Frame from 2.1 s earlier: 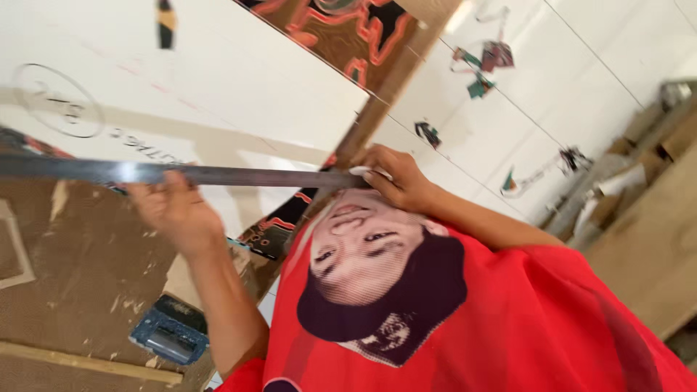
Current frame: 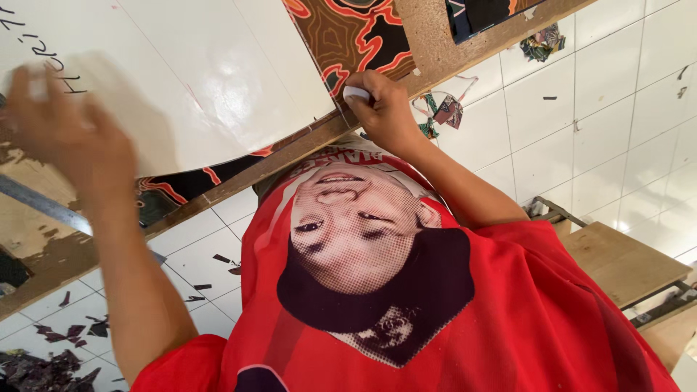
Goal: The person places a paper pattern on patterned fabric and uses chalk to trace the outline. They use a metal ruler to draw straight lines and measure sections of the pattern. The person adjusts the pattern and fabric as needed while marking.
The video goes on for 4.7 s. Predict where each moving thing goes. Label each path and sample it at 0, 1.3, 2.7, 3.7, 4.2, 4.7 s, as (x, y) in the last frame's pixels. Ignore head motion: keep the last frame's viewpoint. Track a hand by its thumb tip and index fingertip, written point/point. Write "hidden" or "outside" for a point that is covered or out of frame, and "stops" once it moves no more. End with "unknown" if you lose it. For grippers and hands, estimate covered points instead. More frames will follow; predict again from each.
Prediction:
white paper pattern: (185, 71) (108, 4) (51, 51) hidden hidden outside
right hand: (348, 98)/(350, 87) (312, 78)/(316, 55) (251, 140)/(199, 73) (173, 189)/(164, 169) (287, 141)/(286, 128) (278, 183)/(274, 166)

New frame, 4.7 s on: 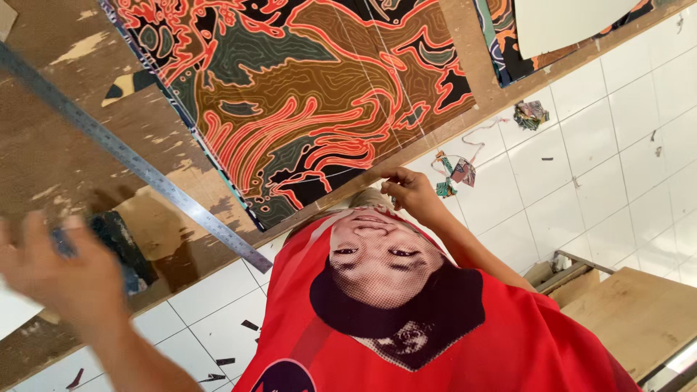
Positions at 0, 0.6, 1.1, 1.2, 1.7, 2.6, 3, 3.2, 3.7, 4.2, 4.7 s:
cream paper pattern marked 3XL: (566, 22) (566, 22) (566, 22) (566, 22) (566, 22) outside outside outside outside outside outside
white tailor's chalk: hidden hidden (586, 124) (606, 107) (668, 31) hidden hidden hidden hidden hidden hidden
left hand: (67, 227)/(40, 222) (400, 180)/(397, 172) (506, 107)/(503, 102) (509, 86)/(505, 84) (522, 32)/(513, 28) outside outside outside (579, 2)/(561, 3) (571, 6)/(554, 13) outside
right hand: (385, 186)/(379, 176) (504, 175)/(496, 170) (591, 117)/(583, 113) (608, 98)/(599, 93) (673, 7)/(665, 3) outside outside outside outside outside outside

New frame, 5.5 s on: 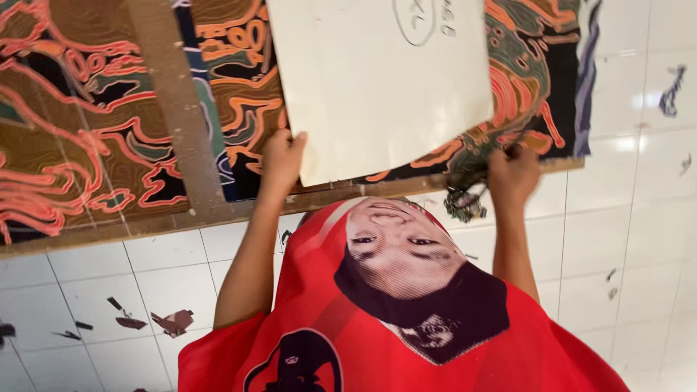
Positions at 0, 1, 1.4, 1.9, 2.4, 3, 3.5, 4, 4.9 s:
cream paper pattern marked 3XL: (381, 76) (373, 49) (373, 46) (370, 49) (366, 53) (372, 67) (375, 65) (371, 73) (365, 42)
black tailor's scissors: hidden (179, 109) (176, 107) (188, 137) stops
left hand: (303, 132)/(298, 139) (201, 134)/(162, 124) (196, 130)/(159, 124) (303, 134)/(286, 128) (306, 140)/(288, 151) (307, 139)/(286, 149) (308, 139)/(288, 148) (309, 140)/(288, 151) (307, 142)/(285, 153)
right hand: (499, 148)/(509, 149) (438, 104)/(452, 93) (481, 109)/(487, 103) (483, 101)/(483, 97) (480, 106)/(480, 104) (479, 103)/(480, 99) (479, 107)/(481, 100) (481, 108)/(484, 102) (481, 112)/(489, 94)

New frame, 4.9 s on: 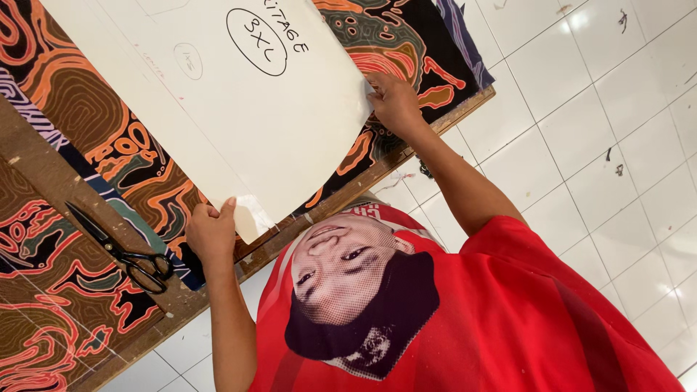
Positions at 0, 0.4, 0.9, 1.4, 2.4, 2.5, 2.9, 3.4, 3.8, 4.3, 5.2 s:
cream paper pattern marked 3XL: (229, 93) (239, 106) (254, 106) (261, 115) (299, 148) (299, 148) (299, 148) (270, 113) (256, 97) (255, 92) (249, 93)

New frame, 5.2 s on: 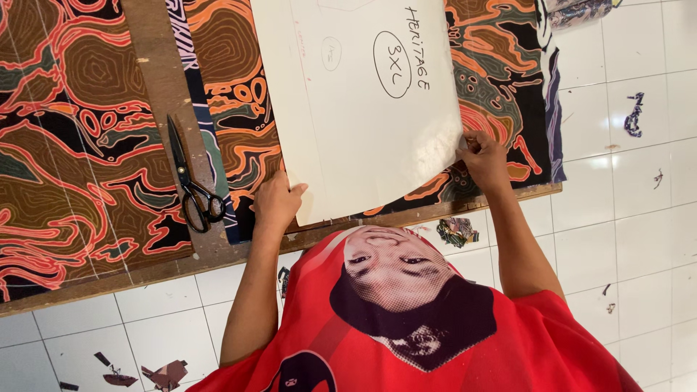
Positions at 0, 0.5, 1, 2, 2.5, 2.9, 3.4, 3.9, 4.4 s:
cream paper pattern marked 3XL: (357, 98) (355, 97) (351, 84) outside stops
white tailor's chalk: (462, 144) (463, 143) (462, 144) hidden hidden hidden hidden hidden (349, 90)
left hand: (305, 185)/(287, 191) (305, 186)/(288, 192) (310, 165)/(290, 153) outside outside unknown
right hand: (459, 150)/(463, 138) (458, 151)/(463, 138) (458, 152)/(464, 138) outside outside outside outside outside (343, 107)/(337, 87)

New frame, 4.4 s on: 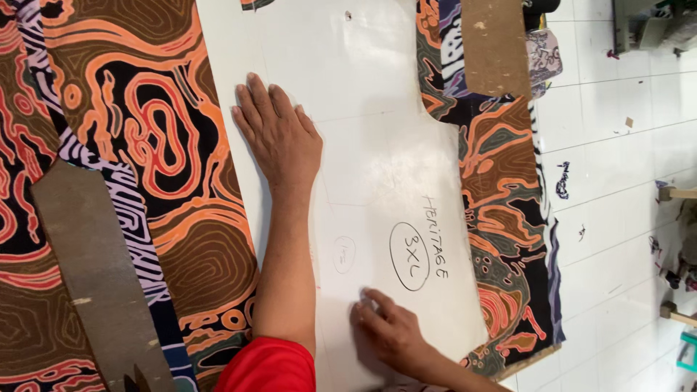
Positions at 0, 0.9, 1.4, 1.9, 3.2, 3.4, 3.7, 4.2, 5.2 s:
cream paper pattern marked 3XL: (354, 180) (354, 180) (354, 180) (354, 180) (375, 338) (375, 338) (376, 338) (374, 334) (373, 309)
white tailor's chalk: (370, 303) (362, 328) hidden hidden hidden hidden hidden hidden hidden
left hand: (298, 110)/(273, 89) (286, 228)/(279, 203) outside outside outside outside outside outside outside
right hand: (362, 321)/(357, 303) (347, 348)/(353, 331) (343, 334)/(352, 324) unknown

